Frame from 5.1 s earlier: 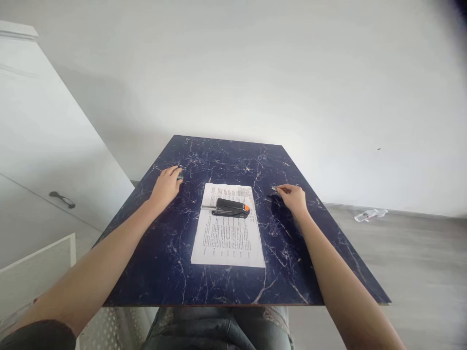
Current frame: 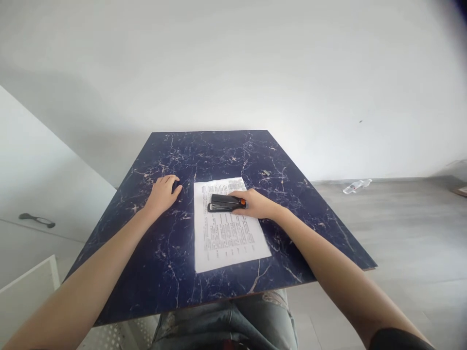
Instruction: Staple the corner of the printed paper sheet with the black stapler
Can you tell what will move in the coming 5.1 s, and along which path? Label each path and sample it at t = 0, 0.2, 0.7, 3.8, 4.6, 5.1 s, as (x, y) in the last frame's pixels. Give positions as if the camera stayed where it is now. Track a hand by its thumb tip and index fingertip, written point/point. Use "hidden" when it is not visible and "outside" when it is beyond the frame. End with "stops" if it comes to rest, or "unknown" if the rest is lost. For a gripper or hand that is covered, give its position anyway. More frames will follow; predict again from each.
black stapler with orange button: (226, 203) (255, 206) (169, 223) (169, 223) (169, 223) (163, 222)
printed paper sheet: (228, 223) (257, 227) (167, 246) stops
silver strip of staples: (271, 174) (277, 173) (291, 172) (214, 174) (151, 186) (151, 186)
left hand: (180, 186)/(180, 181) (180, 185)/(180, 182) (181, 186)/(180, 182) (122, 188)/(121, 197) (122, 188)/(120, 197) unknown
right hand: (235, 212)/(227, 201) (263, 215)/(254, 203) (290, 171)/(290, 180) (214, 177)/(213, 173) (139, 202)/(148, 207) (160, 230)/(160, 225)

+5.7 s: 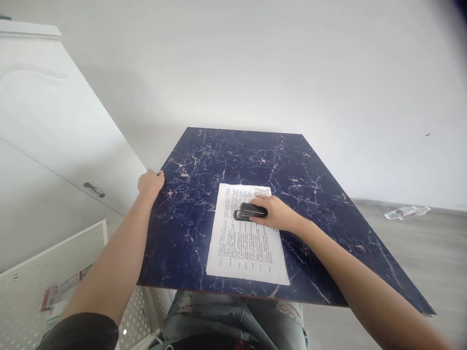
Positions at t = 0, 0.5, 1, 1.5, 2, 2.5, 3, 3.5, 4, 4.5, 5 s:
black stapler with orange button: (251, 212) (286, 189) (297, 193) (287, 197) (279, 198) (278, 200) (275, 199) (270, 200) (292, 189) (291, 182) (244, 205)
printed paper sheet: (247, 231) (246, 231) (245, 228) (242, 227) (243, 227) (243, 224) (243, 223) (243, 222) (246, 221) (247, 219) (252, 218)
left hand: (161, 171)/(155, 175) (223, 186)/(220, 184) (223, 192)/(222, 191) (227, 188)/(225, 188) (227, 189)/(224, 188) (228, 188)/(225, 189) (228, 188)/(224, 189) (228, 188)/(224, 189) (226, 188)/(222, 180) (235, 223)/(243, 198) (240, 221)/(242, 189)
right hand: (252, 217)/(251, 213) (283, 196)/(280, 190) (293, 196)/(302, 196) (279, 199)/(282, 198) (278, 181)/(287, 197) (277, 183)/(281, 198) (275, 183)/(284, 199) (271, 187)/(275, 200) (295, 172)/(301, 187) (287, 186)/(292, 183) (248, 208)/(245, 201)

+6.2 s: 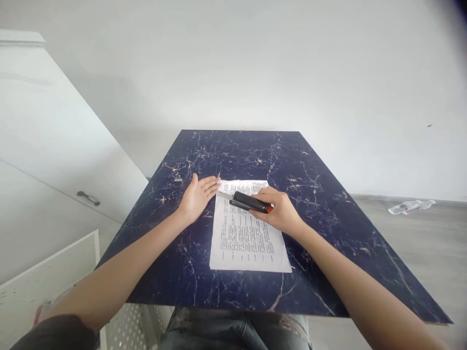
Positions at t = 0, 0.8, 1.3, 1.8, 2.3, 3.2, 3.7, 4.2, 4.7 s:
black stapler with orange button: (250, 203) (247, 205) (242, 208) (237, 208) (244, 213) stops
silver strip of staples: (177, 180) (177, 180) (177, 180) (177, 180) (179, 181) (221, 199) (223, 206) stops
left hand: (196, 172)/(217, 178) (211, 182)/(207, 175) (232, 213)/(233, 201) (233, 218)/(232, 206) (179, 183)/(184, 180) (219, 202)/(221, 198) (218, 209)/(222, 208) (219, 211)/(222, 209) (220, 213)/(222, 212)
right hand: (252, 209)/(246, 205) (251, 211)/(250, 206) (248, 216)/(237, 209) (250, 216)/(239, 215) (302, 177)/(305, 181) (305, 181)/(305, 176) stops

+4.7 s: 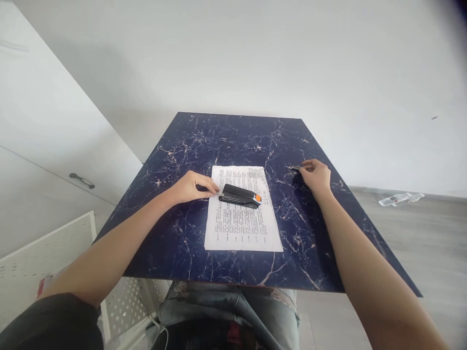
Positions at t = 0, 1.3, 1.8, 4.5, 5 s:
black stapler with orange button: (240, 196) (241, 195) (281, 209) (184, 201) (184, 201)
printed paper sheet: (241, 208) (241, 208) (283, 224) (184, 216) (184, 216)
silver strip of staples: (294, 167) (295, 166) (295, 166) (295, 166) (262, 165)
left hand: (216, 196)/(218, 195) (221, 183)/(223, 180) (196, 166)/(190, 158) (152, 169)/(148, 167) unknown
right hand: (302, 170)/(301, 165) (241, 203)/(236, 178) (282, 217)/(275, 194) (270, 163)/(273, 160) (267, 166)/(266, 166)

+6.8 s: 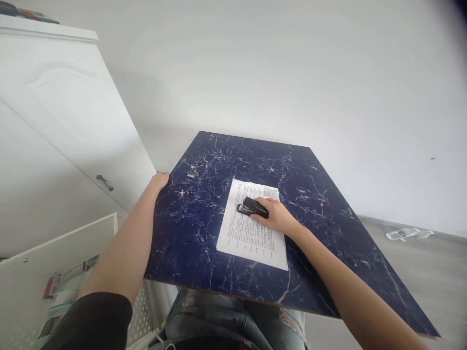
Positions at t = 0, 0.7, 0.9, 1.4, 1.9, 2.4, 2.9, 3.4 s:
black stapler with orange button: (253, 208) (292, 192) (306, 199) (300, 203) (294, 205) (290, 206) stops
printed paper sheet: (253, 223) (250, 222) (247, 225) (247, 228) (249, 221) (254, 231) (253, 235) (252, 240)
right hand: (253, 215)/(252, 207) (293, 197)/(291, 187) (309, 204)/(305, 195) (304, 209)/(299, 204) (290, 208)/(289, 206) (290, 190)/(286, 202) stops

